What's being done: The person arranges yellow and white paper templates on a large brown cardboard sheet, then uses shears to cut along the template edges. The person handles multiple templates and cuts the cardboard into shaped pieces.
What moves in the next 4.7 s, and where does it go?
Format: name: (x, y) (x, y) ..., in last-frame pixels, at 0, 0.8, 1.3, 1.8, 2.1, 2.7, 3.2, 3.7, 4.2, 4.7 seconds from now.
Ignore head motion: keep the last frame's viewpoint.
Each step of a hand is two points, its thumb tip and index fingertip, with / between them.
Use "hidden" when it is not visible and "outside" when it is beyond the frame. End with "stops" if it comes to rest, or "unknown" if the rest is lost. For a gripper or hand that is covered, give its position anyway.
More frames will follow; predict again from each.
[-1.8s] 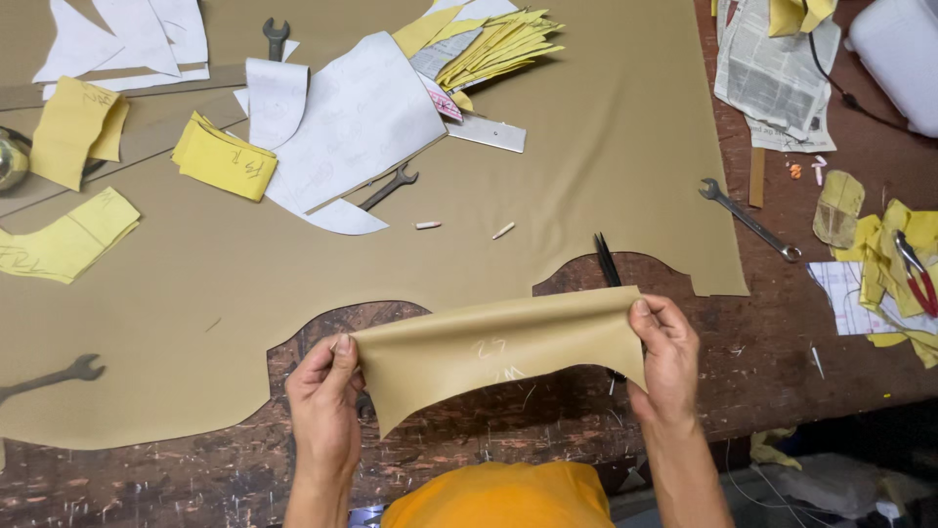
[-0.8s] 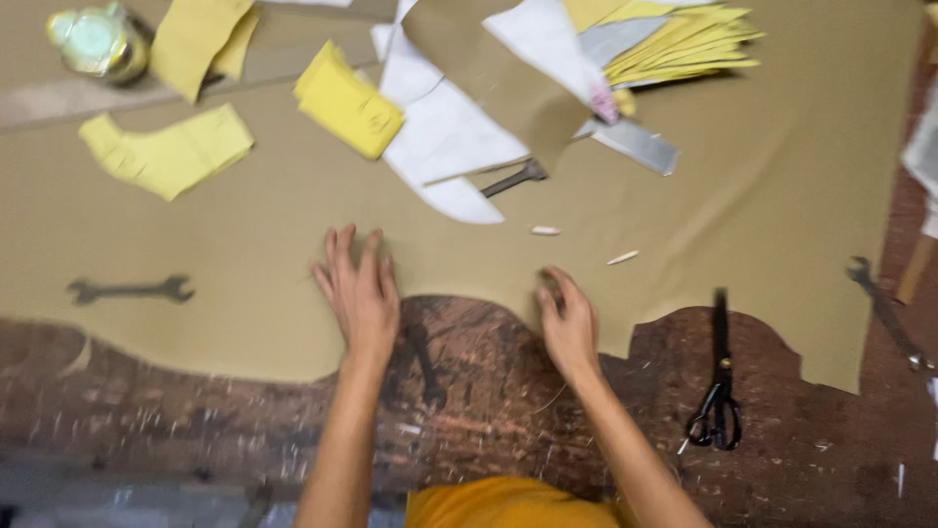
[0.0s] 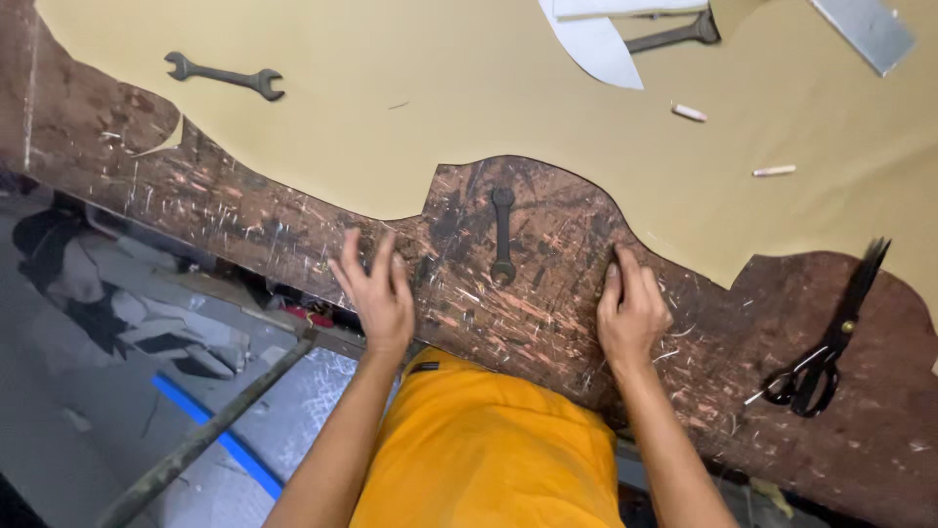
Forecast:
large open-end wrench: (224, 76) outside outside outside stops
small open-end wrench: (503, 235) (463, 276) (662, 176) (629, 140) stops
creased yellow paper strip: outside outside outside outside (400, 37) (375, 22) outside outside stops
long yellow paper strip: hidden hidden hidden hidden outside (359, 92) (414, 33) outside stops
left hand: (399, 266)/(391, 239) (251, 32)/outside outside (211, 7)/outside (310, 134)/(295, 25) (319, 23)/outside (334, 9)/outside (245, 11)/outside outside outside
right hand: (614, 274)/(622, 251) (475, 293)/(489, 286) (666, 189)/(681, 188) outside (386, 69)/(398, 80) (433, 7)/(457, 13) (436, 46)/(488, 10) outside outside (392, 231)/(411, 218)

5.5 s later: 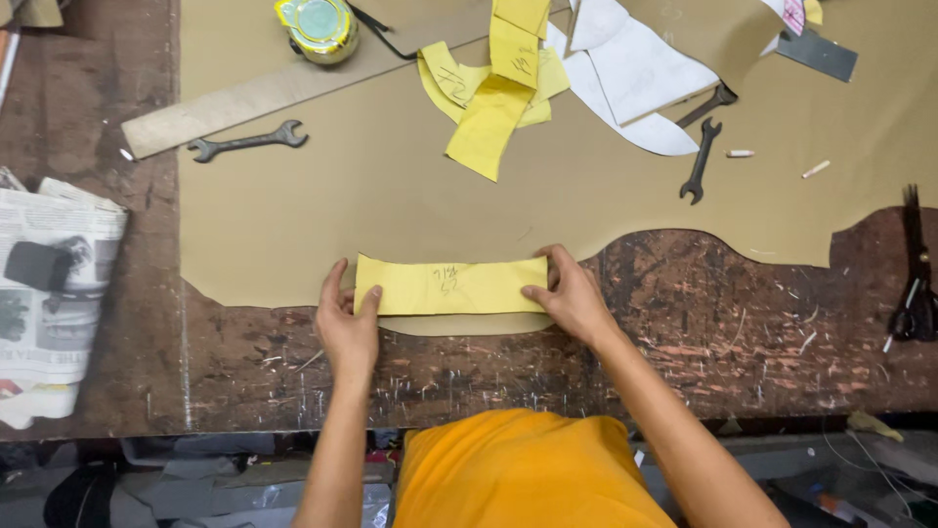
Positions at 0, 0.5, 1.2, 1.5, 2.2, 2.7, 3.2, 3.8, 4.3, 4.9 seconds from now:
small open-end wrench: (701, 161) (701, 161) (701, 161) (701, 161) (701, 161) (701, 161) (701, 161) (667, 171) (489, 263) (501, 269)
left hand: (376, 292)/(343, 260) (375, 303)/(368, 272) (385, 306)/(385, 276) (384, 305)/(383, 276) (382, 306)/(381, 274) (482, 322)/(489, 284) (480, 320)/(480, 286) (474, 317)/(475, 281) (475, 316)/(469, 278) (377, 315)/(378, 292)
right hand: (528, 290)/(540, 257) (542, 298)/(543, 256) (554, 302)/(552, 261) (553, 300)/(550, 259) (554, 296)/(552, 258) (553, 298)/(551, 257) (662, 210)/(655, 213) (668, 187)/(672, 178) (517, 259)/(506, 248) (577, 262)/(573, 240)

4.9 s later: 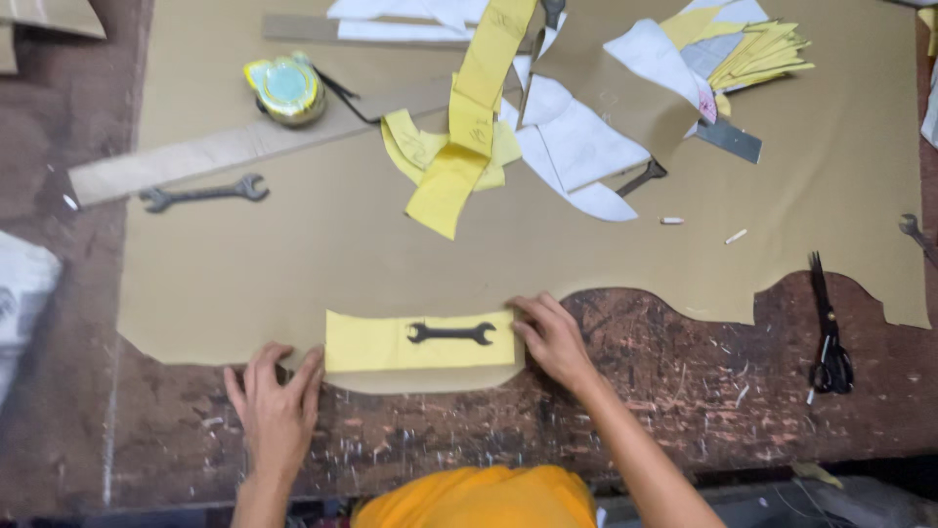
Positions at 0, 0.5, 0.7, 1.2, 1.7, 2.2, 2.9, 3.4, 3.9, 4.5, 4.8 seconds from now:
large open-end wrench: (205, 194) (205, 194) (205, 194) (205, 194) (205, 194) (205, 194) (205, 194) (208, 177) (228, 58) (262, 40) (262, 40)
narrow white curved piece: (560, 182) (560, 182) (554, 203) (527, 190) (533, 209) (613, 324) (237, 234) (202, 231) (202, 231) (189, 216) (194, 212)
long wide metal ruler: (278, 138) (278, 138) (278, 138) (278, 138) (278, 138) (278, 138) (278, 138) (246, 113) (257, 40) (265, 46) (265, 46)
left hand: (315, 384)/(316, 360) (289, 405)/(280, 378) unknown
right hand: (516, 327)/(512, 305) (593, 249)/(614, 223) (596, 225)/(613, 209) (571, 236)/(584, 227) (583, 247)/(601, 235) (679, 315)/(669, 304) (221, 139)/(196, 92) (204, 184)/(205, 163) (230, 58)/(237, 47) (145, 166)/(138, 126) (140, 157)/(142, 118)

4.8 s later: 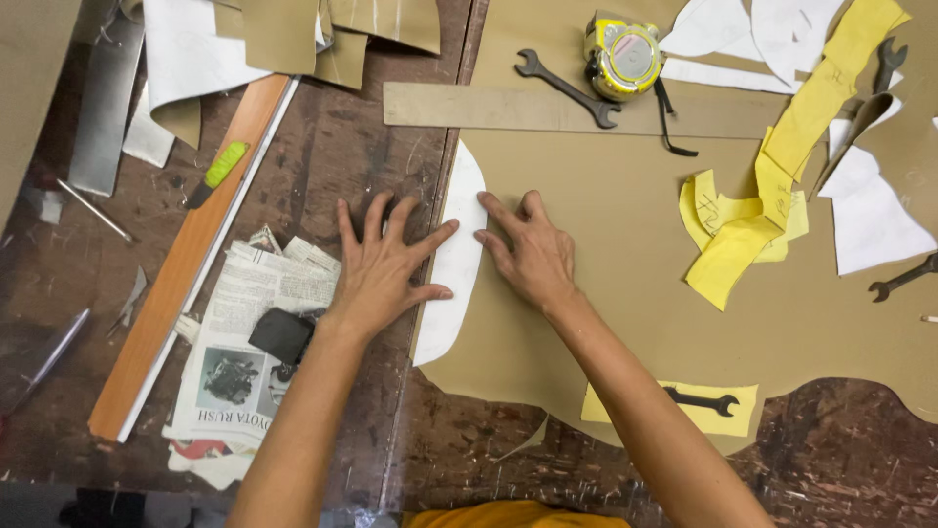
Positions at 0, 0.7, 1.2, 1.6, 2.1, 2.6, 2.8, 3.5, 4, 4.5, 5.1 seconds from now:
narrow white curved piece: (453, 257) (445, 261) (445, 234) stops
wide white curved piece: (850, 169) (850, 169) (850, 169) (887, 158) (834, 180) (530, 281) (542, 283) (516, 252) (500, 257) stops
left hand: (449, 305)/(455, 230) (442, 298)/(444, 222) (540, 320)/(558, 297) (522, 319)/(536, 306) (520, 288)/(528, 255) (510, 285)/(503, 245) (546, 290)/(524, 225) (502, 279)/(506, 215) (488, 298)/(499, 226) (483, 303)/(495, 228) (489, 296)/(497, 224)
right hand: (477, 240)/(481, 199) (473, 239)/(481, 193) (833, 227)/(863, 223) (872, 190)/(883, 196) (806, 280)/(857, 249) (522, 374)/(519, 339) (521, 382)/(529, 342) (515, 343)/(539, 301) (494, 352)/(518, 300) (493, 354)/(517, 302) (516, 346)/(539, 302)

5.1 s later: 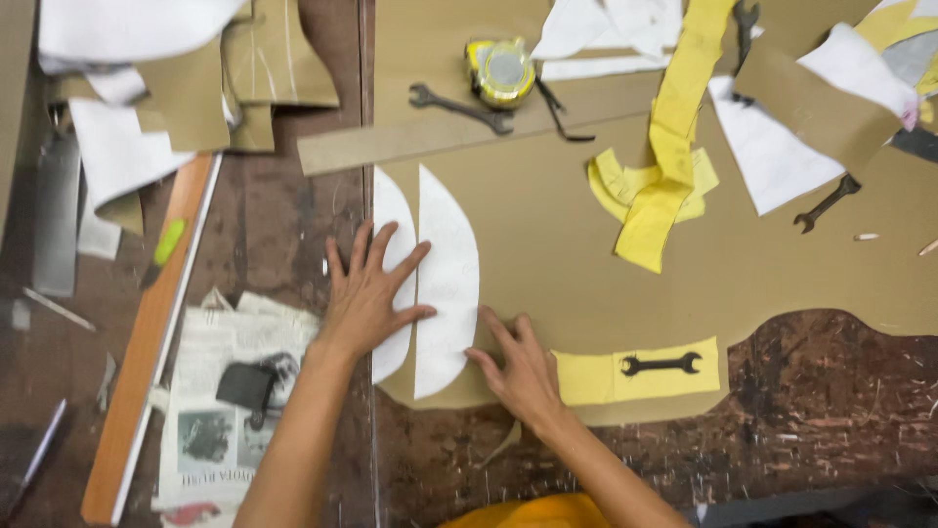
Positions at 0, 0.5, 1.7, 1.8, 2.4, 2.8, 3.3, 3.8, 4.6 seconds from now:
tan and white curved piece: (572, 26) (572, 26) (757, 154) (753, 213) (614, 212) (586, 253) (582, 230) (519, 297) (506, 303)
white leaf-shaped piece: (633, 22) (633, 0) (804, 111) (816, 146) (890, 251) (806, 280) (728, 273) (718, 273) (701, 263)
left hand: (434, 317)/(425, 250) (346, 259)/(351, 231) (605, 235)/(599, 162) (708, 245)/(694, 145) (621, 232)/(662, 220) (573, 267)/(602, 227) (575, 259)/(554, 256) (518, 337)/(491, 297) (444, 314)/(404, 289)
right hand: (468, 357)/(481, 312) (632, 96)/(648, 76) (818, 140)/(794, 114) (839, 178)/(808, 144) (917, 250)/(878, 237) (810, 281)/(787, 268) (722, 284)/(716, 273) (705, 275)/(716, 266) (731, 282)/(738, 274)

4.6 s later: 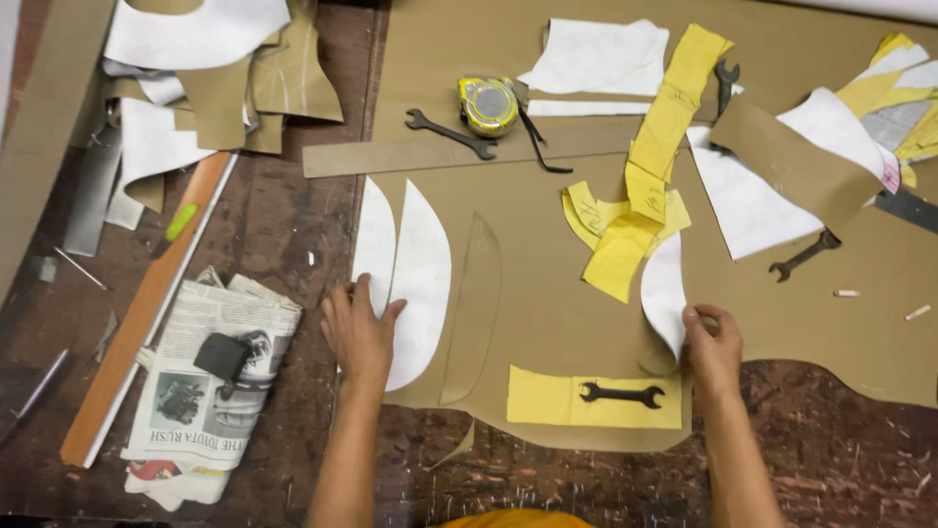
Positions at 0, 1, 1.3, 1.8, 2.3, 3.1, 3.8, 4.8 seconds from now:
narrow white curved piece: (372, 264) (342, 284) (342, 285) (377, 271) (366, 271) (368, 282) stops
white leaf-shaped piece: (664, 293) (644, 307) stops
left hand: (398, 310)/(363, 282) (310, 289)/(317, 282) (330, 305)/(312, 279) (387, 306)/(374, 285) (376, 310)/(363, 268) (361, 352)/(359, 286) (362, 345)/(358, 286) (450, 378)/(455, 360)
right hand: (691, 313)/(703, 309) (548, 358)/(555, 337) (522, 357)/(527, 339) (507, 359)/(511, 343) (498, 370)/(502, 352) (445, 385)/(462, 330) (450, 375)/(472, 320) (488, 373)/(456, 350)

